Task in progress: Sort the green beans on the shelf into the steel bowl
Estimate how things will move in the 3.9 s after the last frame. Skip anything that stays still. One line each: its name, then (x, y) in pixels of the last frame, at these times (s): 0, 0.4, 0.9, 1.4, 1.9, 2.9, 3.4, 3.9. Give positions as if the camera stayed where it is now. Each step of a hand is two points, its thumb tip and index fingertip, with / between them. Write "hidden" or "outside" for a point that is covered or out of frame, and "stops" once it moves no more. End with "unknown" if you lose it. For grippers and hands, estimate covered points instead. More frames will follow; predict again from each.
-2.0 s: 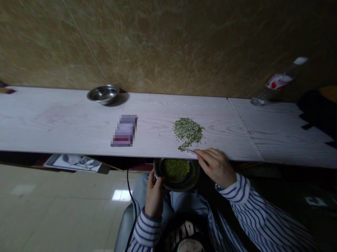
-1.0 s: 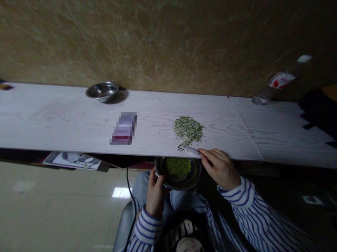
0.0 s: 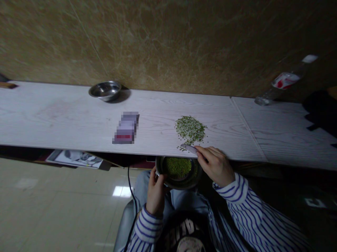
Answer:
clear plastic scraper: (191, 148) (183, 149) (179, 154) (174, 147) (179, 156) (191, 139) (200, 136) (200, 141)
left hand: (165, 173)/(160, 165) (165, 173)/(160, 164) (165, 172)/(160, 164) (159, 173)/(153, 164) (158, 173)/(153, 165) (165, 171)/(160, 165) (167, 173)/(163, 166) (169, 173)/(165, 167)
right hand: (199, 154)/(193, 148) (193, 154)/(187, 148) (190, 159)/(183, 154) (183, 151)/(177, 147) (192, 159)/(186, 156) (198, 142)/(194, 138) (208, 142)/(204, 136) (207, 145)/(202, 140)

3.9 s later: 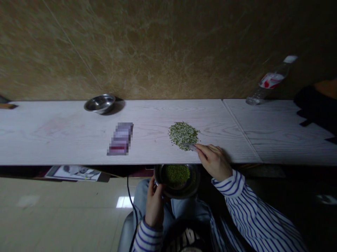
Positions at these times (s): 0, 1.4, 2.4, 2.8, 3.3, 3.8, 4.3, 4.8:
clear plastic scraper: (192, 147) (201, 155) (195, 159) (187, 160) (186, 155) (180, 150) (186, 146) (181, 146)
left hand: (163, 182)/(161, 175) (166, 183)/(161, 175) (166, 184)/(160, 175) (165, 184)/(159, 175) (162, 182)/(158, 174) (159, 182)/(155, 174) stops
right hand: (199, 151)/(194, 146) (211, 160)/(206, 154) (206, 163)/(200, 158) (198, 163)/(192, 159) (194, 161)/(190, 154) (187, 155)/(184, 148) (194, 149)/(190, 143) (189, 149)/(186, 144)

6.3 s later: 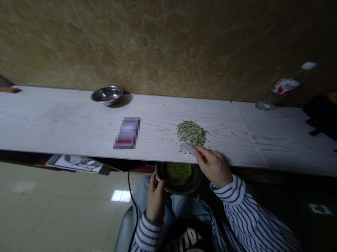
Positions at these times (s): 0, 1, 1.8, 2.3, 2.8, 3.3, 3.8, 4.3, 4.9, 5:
steel bowl with green beans: (178, 176) (176, 174) (174, 173) (168, 171) (170, 171) (173, 172) (180, 173) (178, 173) (166, 174) (166, 174)
clear plastic scraper: (189, 148) (191, 144) (185, 142) (178, 141) (173, 144) (181, 146) (186, 149) (176, 155) (167, 154) (166, 156)
left hand: (165, 178)/(160, 169) (163, 177)/(158, 169) (161, 176)/(155, 169) (154, 175)/(150, 167) (156, 175)/(151, 166) (160, 175)/(156, 166) (165, 176)/(160, 167) (164, 177)/(159, 168) (151, 179)/(147, 169) (152, 179)/(148, 170)
right hand: (198, 153)/(194, 147) (198, 148)/(195, 142) (193, 146)/(189, 141) (186, 144)/(182, 139) (183, 146)/(179, 143) (190, 149)/(186, 146) (194, 154)/(190, 148) (186, 159)/(181, 154) (175, 151)/(170, 148) (176, 154)/(170, 151)

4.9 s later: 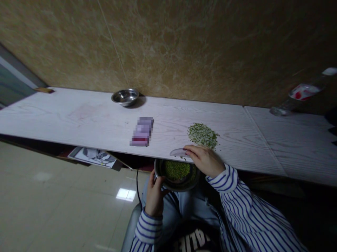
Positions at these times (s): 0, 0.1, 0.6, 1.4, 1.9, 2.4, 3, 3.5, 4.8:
steel bowl with green beans: (177, 172) (177, 172) (179, 180) (197, 187) (206, 185) (210, 180) (213, 183) (212, 180) (214, 180)
clear plastic scraper: (179, 153) (179, 155) (197, 157) (220, 159) (225, 143) (224, 149) (215, 157) (210, 146) (213, 142)
left hand: (163, 176)/(159, 166) (164, 176)/(160, 167) (167, 189)/(164, 179) (183, 193)/(178, 183) (192, 189)/(185, 179) (197, 185)/(189, 176) (200, 188)/(192, 176) (197, 181)/(191, 168) (200, 181)/(193, 169)
right hand: (187, 151)/(182, 148) (188, 154)/(182, 151) (209, 160)/(201, 153) (233, 164)/(225, 155) (235, 148)/(230, 140) (233, 149)/(225, 142) (225, 155)/(217, 149) (219, 145)/(213, 141) (221, 142)/(217, 138)

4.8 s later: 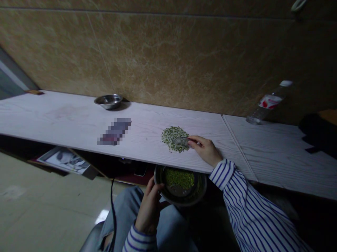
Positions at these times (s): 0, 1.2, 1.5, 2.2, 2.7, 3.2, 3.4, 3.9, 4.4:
clear plastic scraper: (182, 142) (191, 149) (190, 151) (189, 153) (191, 153) (196, 156) (196, 157) (194, 158) (193, 159)
right hand: (190, 142)/(186, 139) (198, 152)/(196, 146) (198, 153)/(195, 148) (197, 154)/(194, 149) (199, 154)/(197, 149) (203, 157)/(201, 152) (204, 158)/(202, 153) (203, 160)/(201, 155) (201, 161)/(198, 155)

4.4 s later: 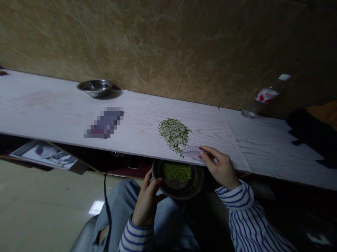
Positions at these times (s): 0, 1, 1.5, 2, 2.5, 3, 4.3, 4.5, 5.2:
steel bowl with green beans: (177, 177) (177, 177) (177, 177) (177, 178) (176, 177) (177, 177) (175, 176) (174, 176) (171, 175)
clear plastic scraper: (192, 152) (190, 149) (192, 147) (192, 149) (193, 152) (192, 153) (188, 150) (187, 150) (181, 149)
right hand: (201, 154)/(198, 148) (199, 151)/(196, 146) (200, 149)/(198, 144) (200, 152)/(198, 146) (202, 154)/(200, 148) (201, 155)/(199, 150) (197, 152)/(194, 147) (195, 152)/(193, 146) (190, 151)/(187, 145)

